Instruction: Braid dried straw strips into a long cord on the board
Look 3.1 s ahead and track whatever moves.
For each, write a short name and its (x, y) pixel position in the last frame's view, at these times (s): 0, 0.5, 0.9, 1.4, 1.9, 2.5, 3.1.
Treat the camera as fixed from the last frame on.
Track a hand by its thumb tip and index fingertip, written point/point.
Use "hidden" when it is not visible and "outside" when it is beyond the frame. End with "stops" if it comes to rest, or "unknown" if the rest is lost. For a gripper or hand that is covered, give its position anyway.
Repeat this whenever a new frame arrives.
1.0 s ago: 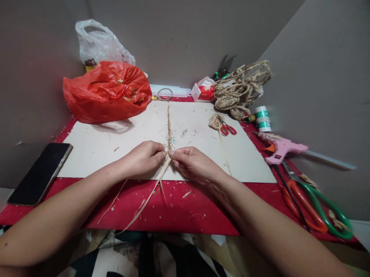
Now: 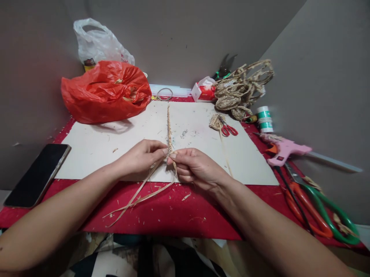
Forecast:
braided straw cord: (170, 145) (169, 146) (168, 148) (165, 152) (164, 150) stops
loose straw strip: (227, 159) (227, 159) (227, 159) (224, 170) (222, 180) (219, 229) (219, 228)
left hand: (169, 151)/(168, 159) (171, 158)/(171, 167) (169, 158)/(166, 164) (168, 158)/(162, 164) (169, 157)/(161, 164) (169, 157)/(163, 164) (169, 156)/(165, 163)
right hand: (170, 156)/(172, 164) (169, 162)/(169, 170) (173, 163)/(178, 174) (218, 131)/(218, 134) (199, 141)/(195, 142) (174, 165)/(181, 173) (171, 163)/(178, 172)

